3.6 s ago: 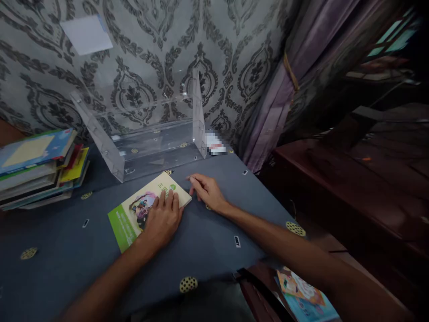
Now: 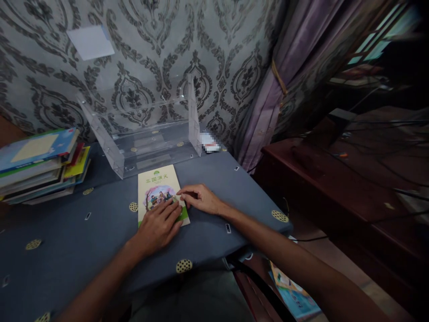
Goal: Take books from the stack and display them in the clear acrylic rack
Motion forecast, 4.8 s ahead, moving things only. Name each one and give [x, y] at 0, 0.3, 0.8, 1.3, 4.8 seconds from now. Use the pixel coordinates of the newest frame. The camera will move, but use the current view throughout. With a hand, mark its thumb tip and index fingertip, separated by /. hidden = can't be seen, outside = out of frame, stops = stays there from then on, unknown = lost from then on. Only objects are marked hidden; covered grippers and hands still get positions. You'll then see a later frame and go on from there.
cream and green book: [160, 196] [160, 196] [160, 196] [160, 196] [158, 180]
left hand: [179, 220]/[184, 207] [181, 222]/[182, 208] [154, 195]/[155, 185] [149, 192]/[147, 182] unknown
right hand: [182, 196]/[175, 198] [181, 196]/[176, 197] [171, 188]/[167, 178] [171, 187]/[171, 175] [172, 179]/[173, 176]

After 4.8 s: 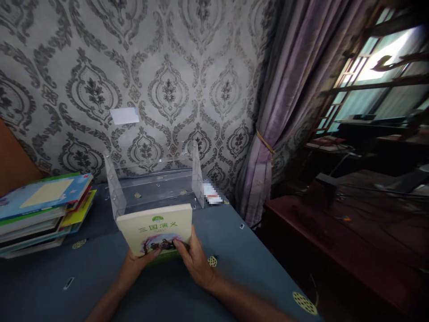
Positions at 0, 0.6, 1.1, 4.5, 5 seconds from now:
cream and green book: [159, 238] [159, 235] [162, 224] [177, 132] [178, 133]
right hand: [175, 239]/[176, 234] [181, 228]/[178, 228] [180, 209]/[182, 217] [192, 139]/[188, 135] [194, 136]/[191, 139]

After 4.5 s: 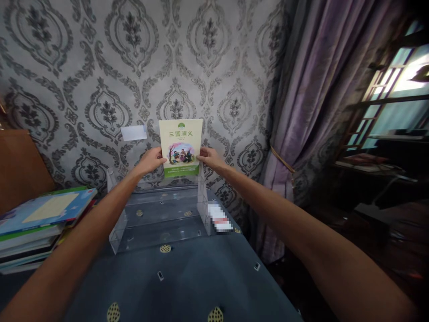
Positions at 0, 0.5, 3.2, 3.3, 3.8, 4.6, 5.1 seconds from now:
left hand: [167, 160]/[168, 154] [169, 156]/[165, 162] [165, 155]/[165, 153] [164, 155]/[165, 153] [165, 155]/[164, 153] [164, 152]/[165, 155] [163, 152]/[162, 151]
right hand: [196, 158]/[192, 153] [198, 154]/[196, 157] [195, 152]/[192, 152] [196, 152]/[193, 151] [197, 153]/[196, 154] [196, 151]/[194, 152] [200, 149]/[197, 152]

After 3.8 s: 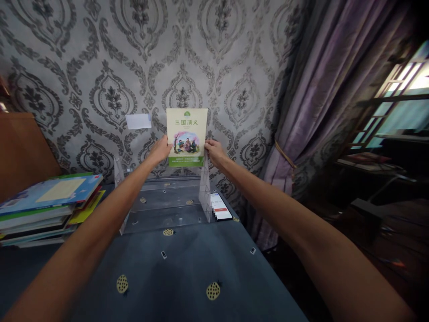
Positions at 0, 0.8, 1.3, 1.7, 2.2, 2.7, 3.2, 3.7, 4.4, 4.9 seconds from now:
blue fairy-tale book: [56, 191] [56, 191] [56, 191] [56, 191] [56, 191] [48, 194] [49, 214] [48, 214] [32, 233] [64, 313]
left hand: [171, 144]/[170, 142] [170, 141]/[170, 144] [169, 141]/[168, 140] [150, 175]/[153, 167] [77, 207]/[72, 193] [77, 202]/[78, 193] [13, 243]/[26, 216] [39, 227]/[43, 221] [49, 258]/[44, 231] [68, 296]/[69, 279]
right hand: [202, 143]/[201, 144] [202, 141]/[199, 142] [206, 140]/[203, 142] [205, 165]/[200, 170] [152, 261]/[150, 268] [146, 272]/[146, 279] [145, 276]/[146, 279] [146, 277]/[146, 281] [145, 278]/[145, 282] [149, 271]/[147, 268]

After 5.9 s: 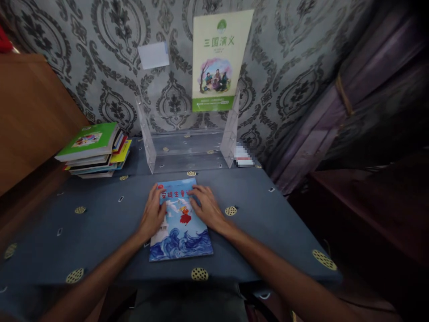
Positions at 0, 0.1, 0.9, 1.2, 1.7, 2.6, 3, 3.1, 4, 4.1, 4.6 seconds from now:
blue fairy-tale book: [180, 218] [199, 207] stops
left hand: [164, 202]/[166, 191] [172, 198]/[175, 187] [175, 186]/[177, 174] [174, 187]/[177, 174] [174, 186]/[179, 178] [212, 234]/[232, 241] [186, 189]/[194, 185] [180, 183]/[186, 178] [176, 183]/[184, 178] [176, 183]/[184, 178] [175, 183]/[179, 177]
right hand: [191, 198]/[187, 195] [196, 192]/[193, 191] [184, 192]/[178, 182] [203, 185]/[199, 178] [210, 184]/[202, 177] [214, 174]/[207, 169] [208, 183]/[203, 175] [203, 185]/[198, 179] [184, 237]/[175, 218] [196, 229]/[188, 211] [201, 194]/[201, 183]

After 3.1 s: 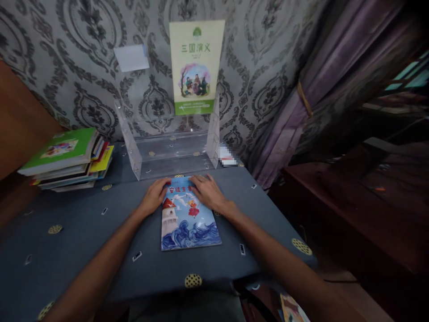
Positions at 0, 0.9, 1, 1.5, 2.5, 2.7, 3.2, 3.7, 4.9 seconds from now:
left hand: [167, 188]/[173, 181] [164, 188]/[172, 182] [164, 188]/[172, 182] [163, 188]/[166, 181] [169, 185]/[169, 184] [166, 182]/[167, 183] [164, 180]/[168, 183] [163, 179]/[165, 182] [170, 188]/[172, 182]
right hand: [191, 187]/[186, 182] [174, 243]/[164, 225] [185, 233]/[177, 216] [189, 196]/[188, 186] [196, 186]/[200, 173] [196, 183]/[196, 177] [194, 181]/[190, 182] [198, 180]/[194, 181] [199, 179]/[191, 185]

